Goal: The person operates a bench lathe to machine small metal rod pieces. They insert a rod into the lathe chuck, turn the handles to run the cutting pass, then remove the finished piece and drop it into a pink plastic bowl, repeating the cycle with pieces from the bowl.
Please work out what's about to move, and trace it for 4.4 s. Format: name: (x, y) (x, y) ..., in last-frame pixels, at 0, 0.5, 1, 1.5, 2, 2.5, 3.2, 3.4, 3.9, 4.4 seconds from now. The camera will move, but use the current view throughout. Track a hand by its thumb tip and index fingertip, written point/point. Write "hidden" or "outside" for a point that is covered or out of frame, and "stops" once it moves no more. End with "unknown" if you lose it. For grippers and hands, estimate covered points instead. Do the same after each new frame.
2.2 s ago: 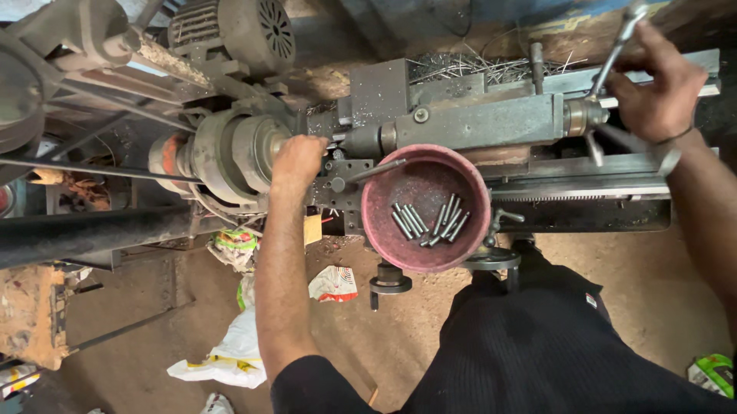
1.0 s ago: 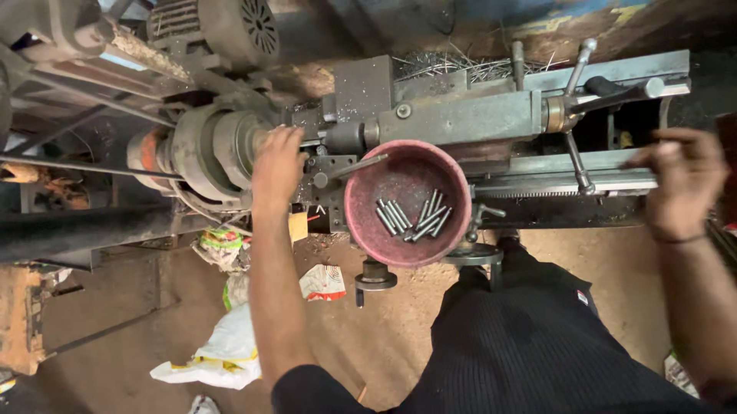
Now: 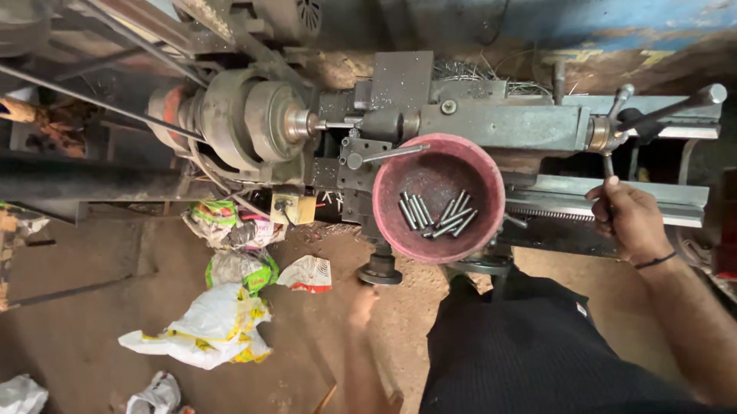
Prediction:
three-spoke tailstock handle: (613, 132) (612, 134) (612, 131) (616, 138) (625, 142) (623, 137) (611, 136) stops
left hand: (380, 275)/(372, 261) (392, 283)/(362, 272) (364, 283)/(379, 285) (359, 253)/(349, 250) (457, 227)/(457, 223) (350, 134)/(351, 117) (340, 120)/(339, 126) (334, 124)/(341, 124) (325, 205)/(315, 194) (400, 290)/(397, 292)
right hand: (612, 177)/(592, 197) (610, 178)/(590, 196) (591, 180)/(598, 202) (682, 54)/(699, 34) (650, 104)/(645, 90) (631, 105)/(634, 92) (615, 150)/(617, 139) (680, 156)/(650, 179) (609, 173)/(592, 192) (609, 175)/(590, 192)

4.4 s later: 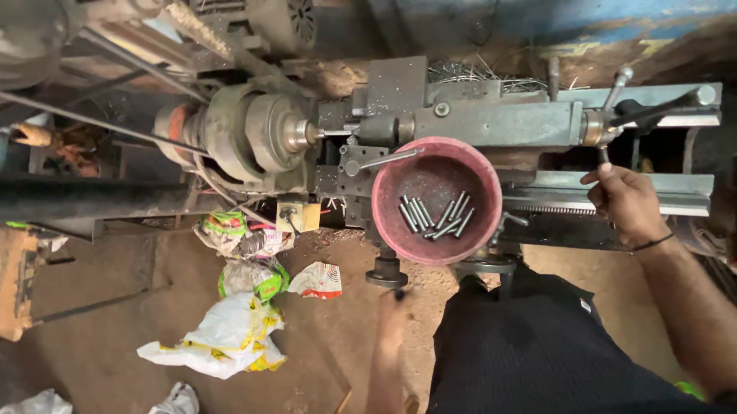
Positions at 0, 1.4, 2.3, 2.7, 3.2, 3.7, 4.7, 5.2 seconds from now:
three-spoke tailstock handle: (606, 127) (605, 124) (620, 129) (613, 122) (606, 123) stops
left hand: (406, 290)/(403, 292) (345, 272)/(347, 269) (447, 216)/(454, 206) (340, 125)/(351, 117) (339, 129)/(344, 129) (336, 140)/(331, 118) (369, 279)/(375, 273) (385, 275)/(356, 267)
right hand: (604, 166)/(586, 183) (602, 82)/(649, 52) (648, 102)/(684, 67) (633, 95)/(655, 55) (614, 106)/(615, 80) (633, 161)/(609, 157) (586, 174)/(583, 187) (574, 175)/(578, 192)

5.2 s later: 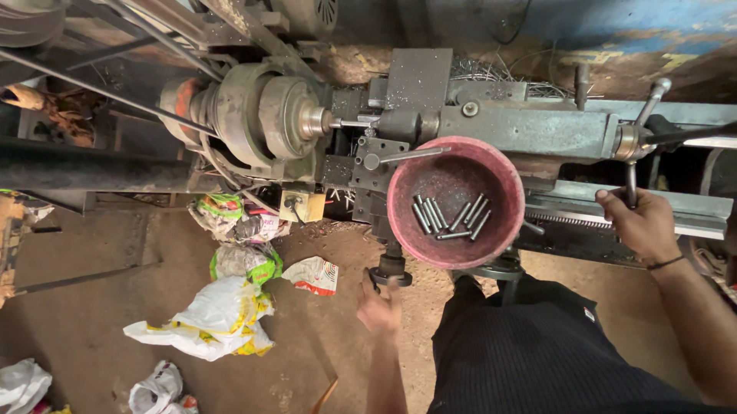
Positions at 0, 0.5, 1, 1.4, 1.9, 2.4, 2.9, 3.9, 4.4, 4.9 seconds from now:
three-spoke tailstock handle: (638, 141) (643, 138) (644, 145) (659, 147) (652, 143) (648, 142) (650, 143) (646, 144) stops
short metal rod: hidden hidden hidden hidden (370, 117) (363, 122) (361, 126) (354, 123) stops
left hand: (393, 278)/(363, 268) (344, 277)/(362, 279) (449, 246)/(442, 236) (467, 230)/(468, 226) (372, 115)/(376, 105) (348, 124)/(364, 118) (352, 125)/(357, 125) (347, 241)/(347, 235) (430, 285)/(416, 291) (399, 286)/(383, 273)
right hand: (602, 193)/(604, 211) (606, 142)/(613, 147) (657, 112)/(676, 78) (682, 115)/(690, 106) (670, 116)/(678, 99) (657, 137)/(657, 115) (662, 113)/(675, 90) (647, 191)/(633, 215) (644, 184)/(622, 208) (637, 189)/(616, 210)

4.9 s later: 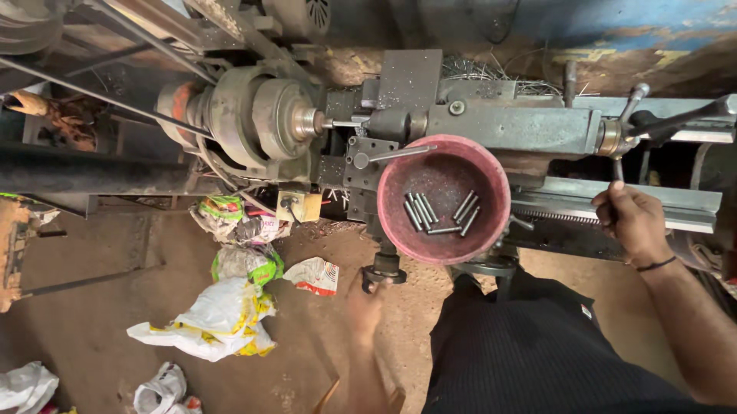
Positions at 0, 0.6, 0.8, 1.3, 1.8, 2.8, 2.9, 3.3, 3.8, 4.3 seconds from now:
three-spoke tailstock handle: (621, 137) (623, 133) (622, 134) (628, 141) (645, 141) (634, 136) (629, 136) stops
short metal rod: (468, 209) (468, 209) (468, 209) (468, 209) (423, 175) (320, 98) (338, 100) (355, 123) (355, 123) (345, 124)
left hand: (389, 281)/(374, 269) (358, 287)/(377, 273) (341, 274)/(355, 270) (399, 249)/(394, 239) (479, 223)/(482, 219) (336, 102)/(336, 93) (344, 109)/(342, 96) (342, 122)/(344, 124) (341, 122)/(344, 123) (336, 228)/(328, 220)
right hand: (617, 182)/(598, 204) (601, 185)/(607, 211) (597, 177)/(604, 197) (705, 83)/(717, 50) (681, 90)/(682, 78) (628, 103)/(643, 83) (622, 103)/(640, 87) (618, 124)/(636, 97) (727, 178)/(691, 165) (630, 179)/(612, 205)

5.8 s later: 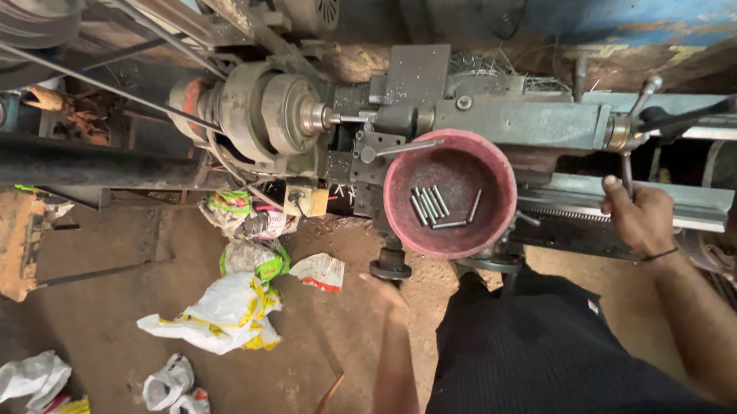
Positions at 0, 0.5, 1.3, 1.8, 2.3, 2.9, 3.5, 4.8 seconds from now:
three-spoke tailstock handle: (629, 131) (638, 133) (648, 133) (640, 131) (638, 131) (632, 135) (635, 132) (632, 127)
short metal rod: (474, 206) (474, 206) (465, 166) (366, 115) (361, 118) (357, 120) stops
left hand: (358, 272)/(367, 259) (354, 251)/(342, 250) (474, 184)/(471, 170) (352, 117)/(361, 113) (350, 117)/(355, 117) (353, 121)/(358, 101) (380, 266)/(383, 279) (356, 284)/(371, 267)
right hand: (610, 181)/(610, 205) (695, 54)/(713, 32) (682, 107)/(708, 85) (668, 98)/(693, 77) (660, 100)/(690, 69) (708, 176)/(670, 183) (637, 173)/(617, 199) (614, 178)/(617, 203)

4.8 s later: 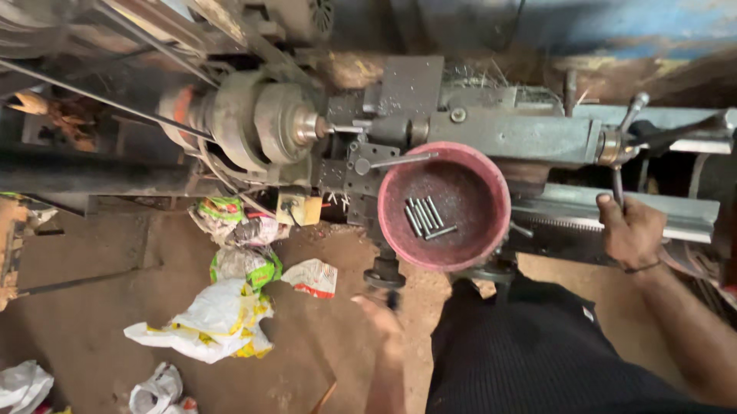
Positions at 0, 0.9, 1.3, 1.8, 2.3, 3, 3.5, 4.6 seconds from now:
three-spoke tailstock handle: (621, 145) (632, 155) (638, 154) (637, 156) (633, 153) (622, 151) stops
short metal rod: (441, 232) hidden hidden (459, 232) (447, 217) (430, 197) stops
left hand: (349, 297)/(364, 279) (466, 254)/(458, 250) (473, 250)/(467, 245) (474, 217)/(472, 216) (479, 200)/(479, 197) (355, 126)/(361, 118) (347, 132)/(349, 132) (374, 274)/(377, 289)
right hand: (603, 195)/(607, 219) (641, 131)/(654, 109) (651, 127)/(662, 110) (633, 123)/(655, 109) (630, 133)/(645, 116) (628, 145)/(630, 119) (625, 160)/(622, 152) (625, 190)/(601, 207)

